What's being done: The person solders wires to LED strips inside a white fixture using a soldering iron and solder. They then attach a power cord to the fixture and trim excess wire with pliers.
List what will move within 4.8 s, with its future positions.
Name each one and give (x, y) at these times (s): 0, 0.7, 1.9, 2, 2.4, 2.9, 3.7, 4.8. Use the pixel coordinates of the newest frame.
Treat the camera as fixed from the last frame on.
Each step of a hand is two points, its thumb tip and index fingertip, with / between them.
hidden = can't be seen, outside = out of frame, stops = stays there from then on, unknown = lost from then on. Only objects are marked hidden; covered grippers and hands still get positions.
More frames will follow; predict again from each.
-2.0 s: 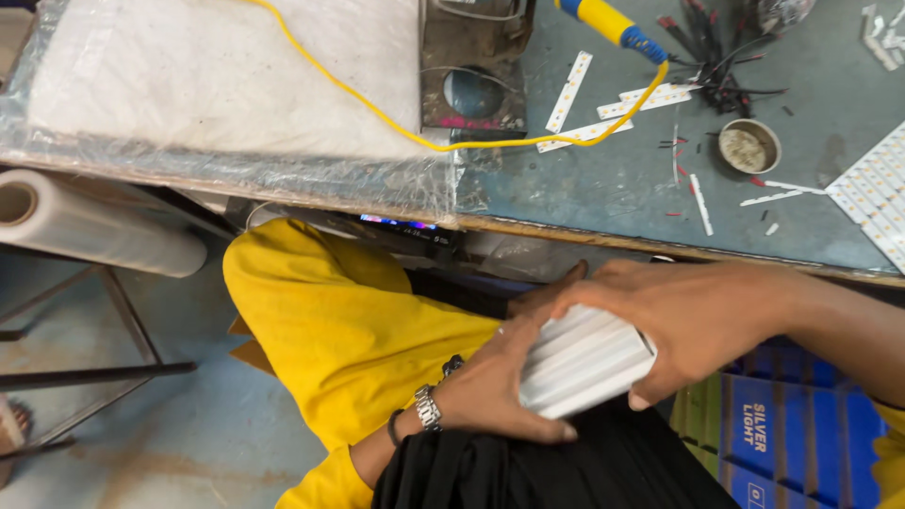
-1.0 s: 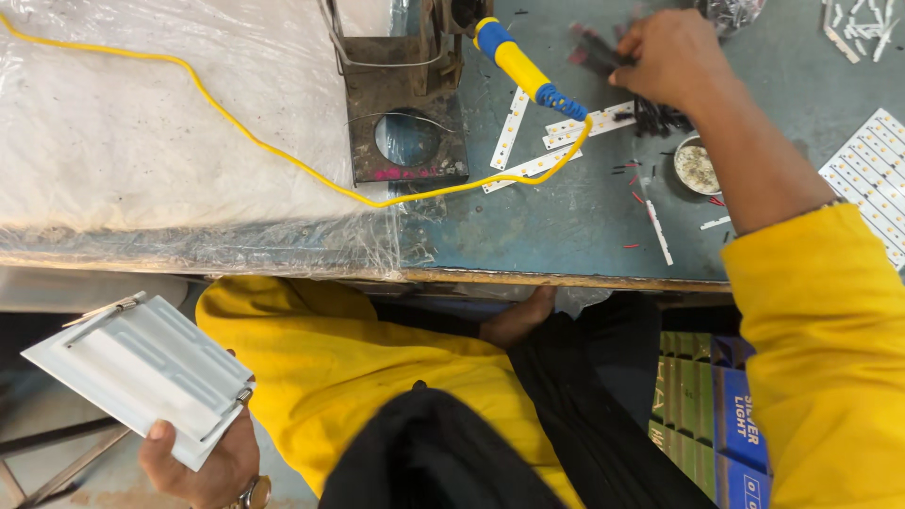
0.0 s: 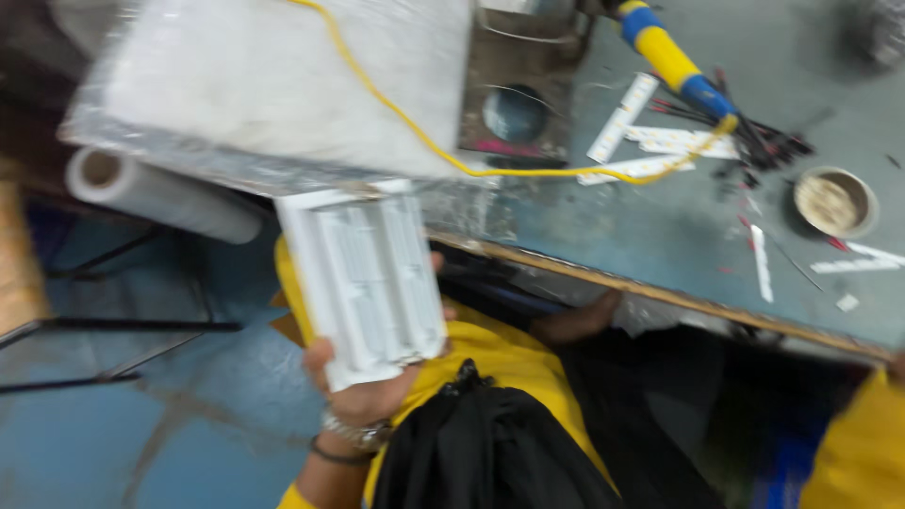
white light fixture housing: (363, 283) (431, 276) (392, 286) (389, 285) (385, 285) (378, 287) (417, 337) (575, 327)
black connector wire with red tip: hidden (552, 294) (472, 313) (473, 318) (463, 334) (452, 333) hidden (624, 365)
left hand: (310, 342)/(378, 239) (389, 333)/(450, 252) (351, 347)/(428, 264) (351, 353)/(424, 263) (352, 353)/(416, 257) (344, 368)/(408, 263) (389, 397)/(432, 351) (520, 377)/(563, 337)
right hand: (819, 114)/(857, 77) (588, 324)/(592, 301) (507, 358)/(514, 344) (506, 364)/(516, 351) (497, 383)/(502, 364) (486, 385)/(490, 365) (495, 376)/(492, 360) (646, 385)/(654, 374)

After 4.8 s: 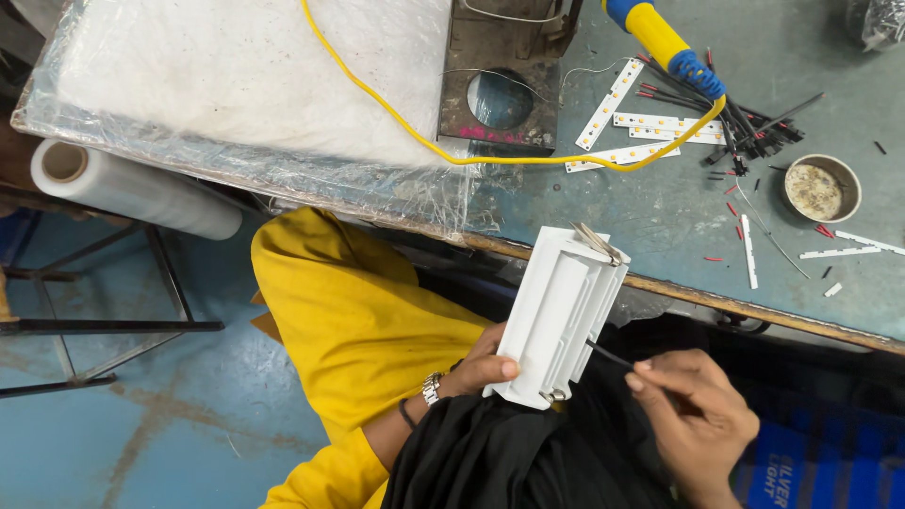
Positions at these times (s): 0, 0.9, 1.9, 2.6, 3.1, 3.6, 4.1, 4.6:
white light fixture housing: (561, 318) (557, 365) (566, 368) (492, 339) (432, 278) (416, 255) (389, 257) (367, 271)
black connector wire with red tip: (611, 355) (512, 302) (529, 317) (542, 373) (493, 286) (483, 260) (457, 274) (439, 288)
black connector wire with red tip: hidden hidden hidden (604, 336) (552, 298) (472, 306) (433, 345) (408, 355)
left hand: (507, 369)/(549, 328) (504, 433)/(546, 340) (513, 412)/(555, 352) (439, 383)/(480, 362) (403, 340)/(451, 274) (390, 320)/(451, 249) (364, 332)/(426, 259) (355, 353)/(420, 242)
right hand: (632, 374)/(640, 363) (721, 108)/(711, 101) unknown

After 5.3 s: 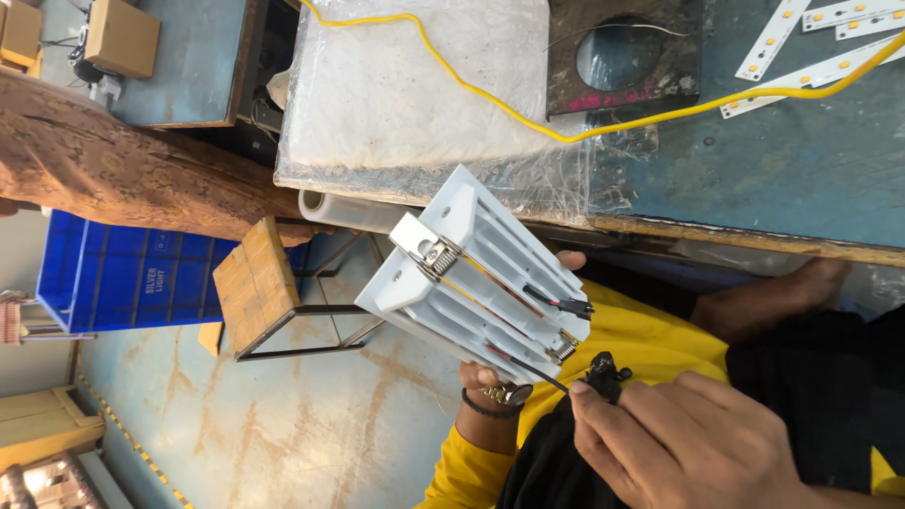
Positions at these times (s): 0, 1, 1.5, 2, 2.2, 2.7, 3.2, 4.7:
white light fixture housing: (477, 279) (477, 282) (490, 282) (498, 302) (512, 301) (500, 302) (508, 305) (626, 163)
black connector wire with red tip: (559, 301) (565, 303) (569, 307) (568, 319) (583, 326) (573, 321) (575, 328) (617, 166)
black connector wire with red tip: (527, 368) (534, 370) (528, 360) (526, 362) (530, 365) (520, 362) (526, 368) (640, 123)
left hand: (487, 370)/(524, 247) (485, 369)/(526, 239) (501, 377)/(529, 251) (501, 380)/(537, 282) (510, 384)/(554, 290) (502, 382)/(550, 287) (506, 380)/(552, 290) (639, 191)/(644, 148)
right hand: (583, 403)/(593, 394) (592, 403)/(596, 384) (579, 400)/(572, 369) (572, 415)/(562, 373) (561, 419)/(570, 403) (583, 421)/(540, 379) (552, 415)/(542, 398) (675, 245)/(678, 210)

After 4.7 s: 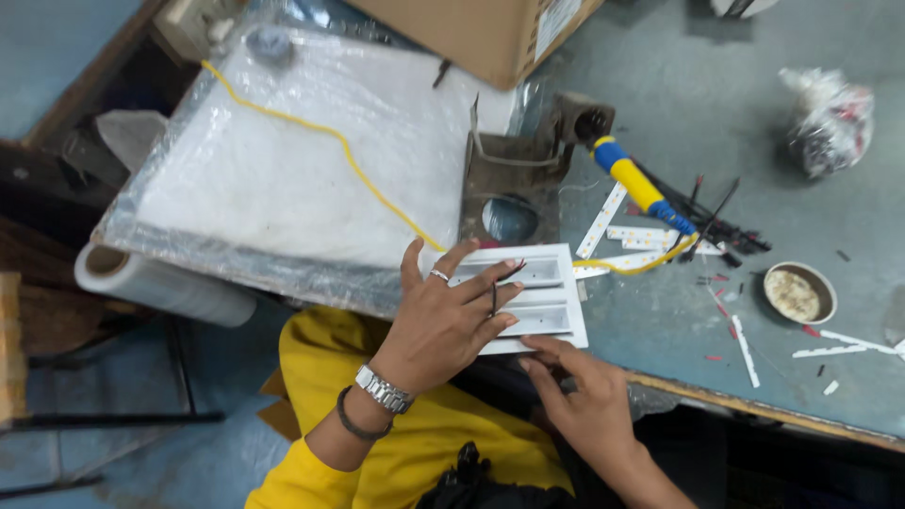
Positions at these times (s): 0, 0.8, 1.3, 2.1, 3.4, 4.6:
black connector wire with red tip: (493, 298) (489, 278) (490, 281) (478, 269) (469, 266) hidden
black connector wire with red tip: (512, 270) (533, 263) (533, 265) (529, 269) (542, 285) (551, 291)
round metal flux tin: (799, 293) (799, 293) (799, 293) (799, 293) (799, 293) (589, 302)
left hand: (509, 320)/(512, 288) (527, 270)/(530, 260) (535, 269)/(533, 261) (530, 275)/(527, 272) (533, 291)/(529, 286) (549, 299)/(537, 295)
right hand: (525, 365)/(529, 338) (525, 350)/(525, 338) (567, 301)/(567, 266) (589, 304)/(591, 278) (772, 314)/(894, 260) (576, 343)/(673, 267)

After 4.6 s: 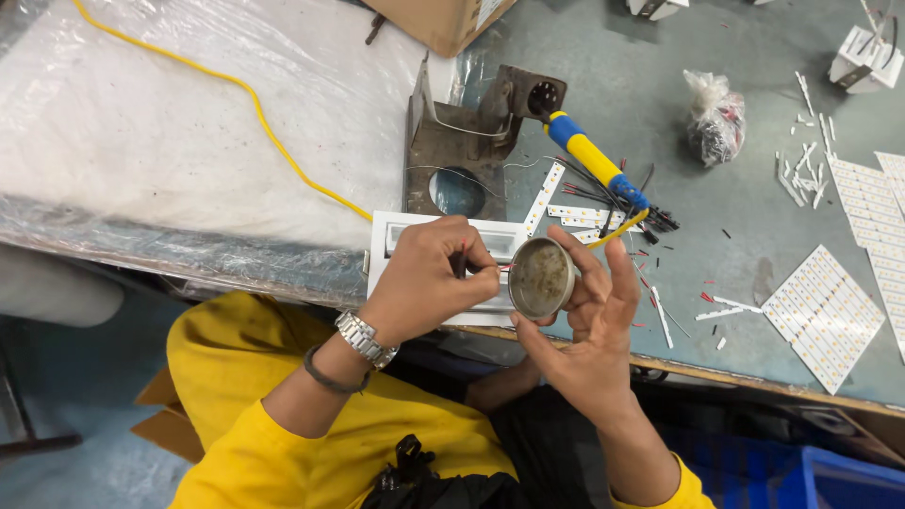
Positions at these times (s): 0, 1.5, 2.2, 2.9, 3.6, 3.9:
round metal flux tin: (540, 277) (529, 278) (537, 273) (537, 273) (628, 297) (678, 284)
left hand: (491, 277)/(478, 273) (507, 277)/(476, 274) (503, 273)/(483, 270) (503, 273)/(481, 269) (493, 266)/(479, 264) (483, 255)/(475, 254)
right hand: (517, 320)/(615, 242) (511, 315)/(597, 263) (517, 313)/(618, 241) (516, 312)/(612, 240) (601, 321)/(702, 267) (645, 303)/(754, 253)

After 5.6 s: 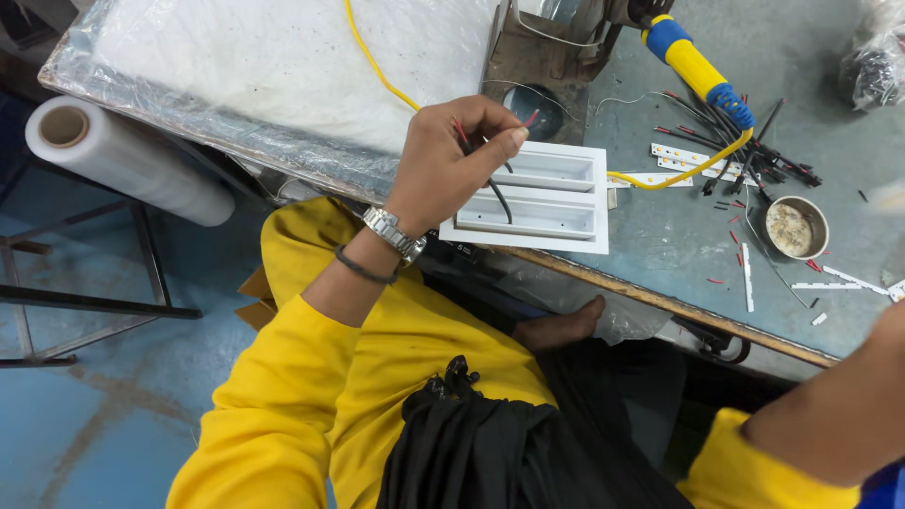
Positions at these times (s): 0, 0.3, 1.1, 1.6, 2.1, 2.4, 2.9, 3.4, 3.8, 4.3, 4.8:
black connector wire with red tip: (495, 191) (497, 193) (481, 179) (496, 196) (511, 213) hidden hidden hidden hidden hidden hidden
black connector wire with red tip: (520, 131) (530, 140) (523, 189) (537, 218) (540, 223) (544, 221) (545, 224) (542, 223) stops
white LED strip: (887, 201) (625, 241) (597, 209) (570, 212) (569, 221) (581, 224) (584, 219) (593, 217) stops
yellow and blue soldering iron: (693, 66) (693, 66) (693, 66) (693, 66) (693, 66) (693, 66) (693, 66) (679, 79) (725, 82) (808, 206) outside
left hand: (519, 136)/(516, 132) (527, 150)/(528, 148) (520, 197)/(512, 191) (534, 226)/(525, 219) (536, 229)/(533, 219) (537, 229)/(532, 221) (536, 232)/(536, 224) (535, 233)/(532, 226) stops
right hand: (872, 220)/outside (668, 243)/(699, 221) (631, 233)/(652, 218) (598, 238)/(613, 219) (596, 239)/(607, 218) (594, 246)/(608, 229) (613, 248)/(631, 226) (624, 89)/(680, 37) (653, 54)/(680, 18) (832, 210)/(781, 189) outside

